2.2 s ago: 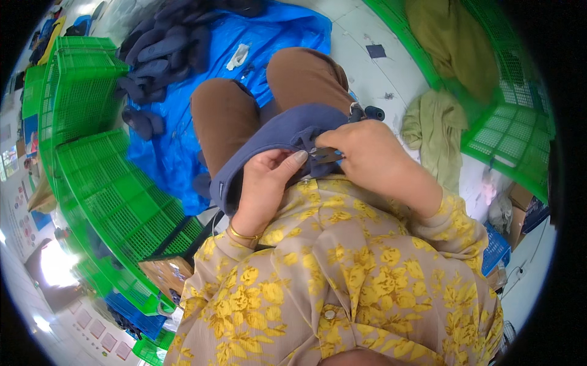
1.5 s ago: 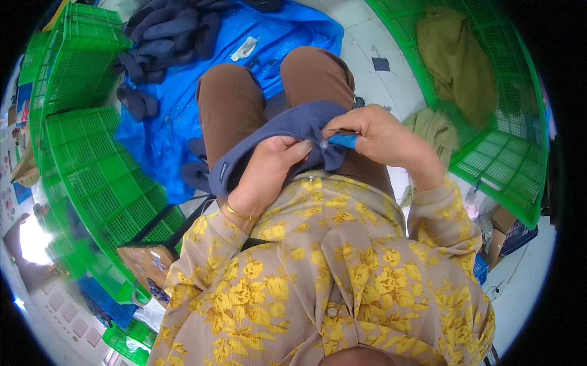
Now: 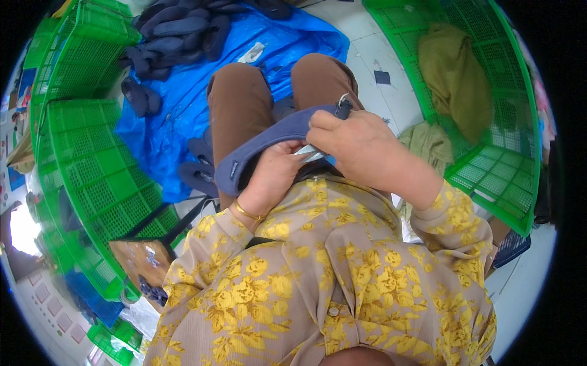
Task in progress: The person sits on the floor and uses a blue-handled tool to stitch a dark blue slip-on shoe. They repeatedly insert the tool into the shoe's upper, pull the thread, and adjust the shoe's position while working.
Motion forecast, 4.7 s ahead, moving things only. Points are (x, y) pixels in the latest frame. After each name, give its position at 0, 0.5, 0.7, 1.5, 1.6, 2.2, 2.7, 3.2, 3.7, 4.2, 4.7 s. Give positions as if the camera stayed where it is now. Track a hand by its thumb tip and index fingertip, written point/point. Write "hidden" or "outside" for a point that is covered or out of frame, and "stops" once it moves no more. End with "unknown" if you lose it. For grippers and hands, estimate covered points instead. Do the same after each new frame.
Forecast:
dark blue slip-on shoe: (273, 139) (272, 142) (266, 115) (260, 124) (257, 125) (269, 136) (270, 137) (266, 135) (267, 134) (266, 127) (265, 127)
black thread snips: (321, 152) (336, 111) (342, 93) (453, 68) (461, 67) (306, 182) (304, 186) (298, 184) (296, 186) (278, 177) (290, 177)
left hand: (315, 150)/(324, 142) (322, 153)/(326, 154) (306, 164)/(299, 152) (260, 185)/(260, 167) (263, 186)/(257, 165) (261, 200)/(254, 191) (265, 202)/(258, 193) (262, 200)/(256, 191) (262, 199)/(257, 193) (259, 196)/(257, 187) (255, 191)/(253, 183)
right hand: (332, 149)/(323, 143) (314, 117)/(310, 114) (308, 114)/(302, 113) unknown

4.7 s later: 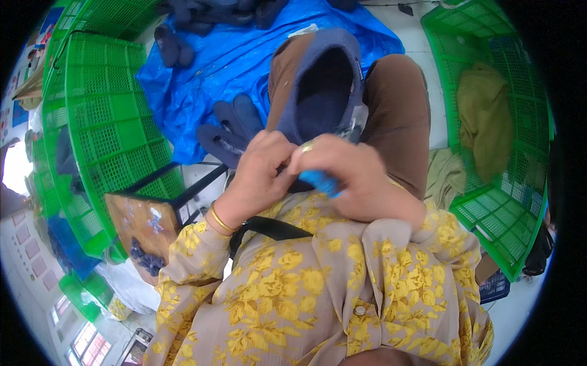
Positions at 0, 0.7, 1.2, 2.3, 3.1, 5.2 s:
dark blue slip-on shoe: (323, 105) (325, 106) (324, 107) (323, 106) (322, 100) (336, 105)
black thread snips: (340, 161) (356, 165) (357, 163) (337, 160) (325, 154) (344, 159)
left hand: (295, 167)/(297, 158) (302, 170)/(300, 161) (300, 172)/(299, 162) (301, 170)/(301, 161) (305, 164)/(301, 155) (313, 161)/(313, 153)
right hand: (313, 169)/(312, 164) (344, 173)/(337, 167) (345, 177)/(336, 169) (338, 166)/(321, 155) (334, 158)/(325, 141) (348, 166)/(337, 158)

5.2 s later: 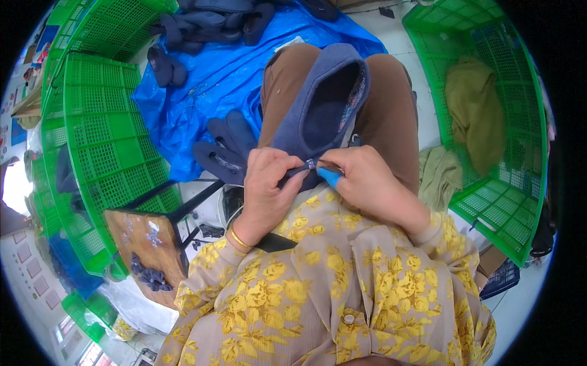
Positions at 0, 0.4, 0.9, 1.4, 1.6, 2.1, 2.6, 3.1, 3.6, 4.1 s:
dark blue slip-on shoe: (319, 114) (319, 113) (320, 112) (315, 111) (313, 109) (311, 109) (314, 105) (316, 108) (309, 112) (308, 104)
black thread snips: (331, 167) (335, 169) (325, 172) (328, 174) (328, 171) (326, 169) (317, 165) (321, 176) hidden hidden
right hand: (335, 175)/(324, 168) (335, 178)/(324, 169) (331, 179)/(322, 165) (333, 179)/(320, 166) (331, 175)/(317, 163) (327, 173)/(316, 160) (315, 170)/(311, 151) (328, 180)/(322, 164) (319, 174)/(314, 162) (312, 163)/(308, 149)

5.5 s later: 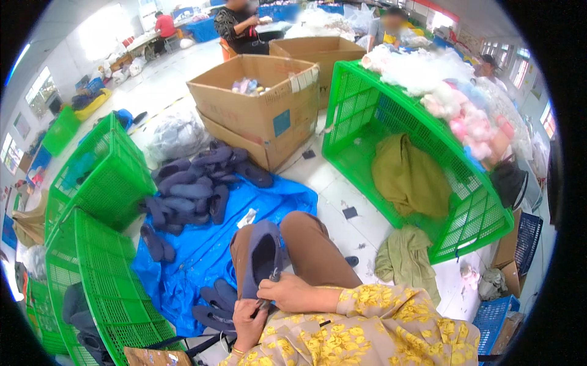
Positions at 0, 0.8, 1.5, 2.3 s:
dark blue slip-on shoe: (261, 263) (262, 261) (260, 264) (249, 260)
black thread snips: (264, 303) (271, 301) (285, 286) (305, 263)
left hand: (264, 308)/(262, 305) (267, 307)/(265, 302) (271, 307)/(267, 301) (260, 279)/(252, 277)
right hand: (274, 298)/(262, 297) (271, 299)/(261, 296) (264, 273)/(257, 270) (288, 271)/(284, 269)

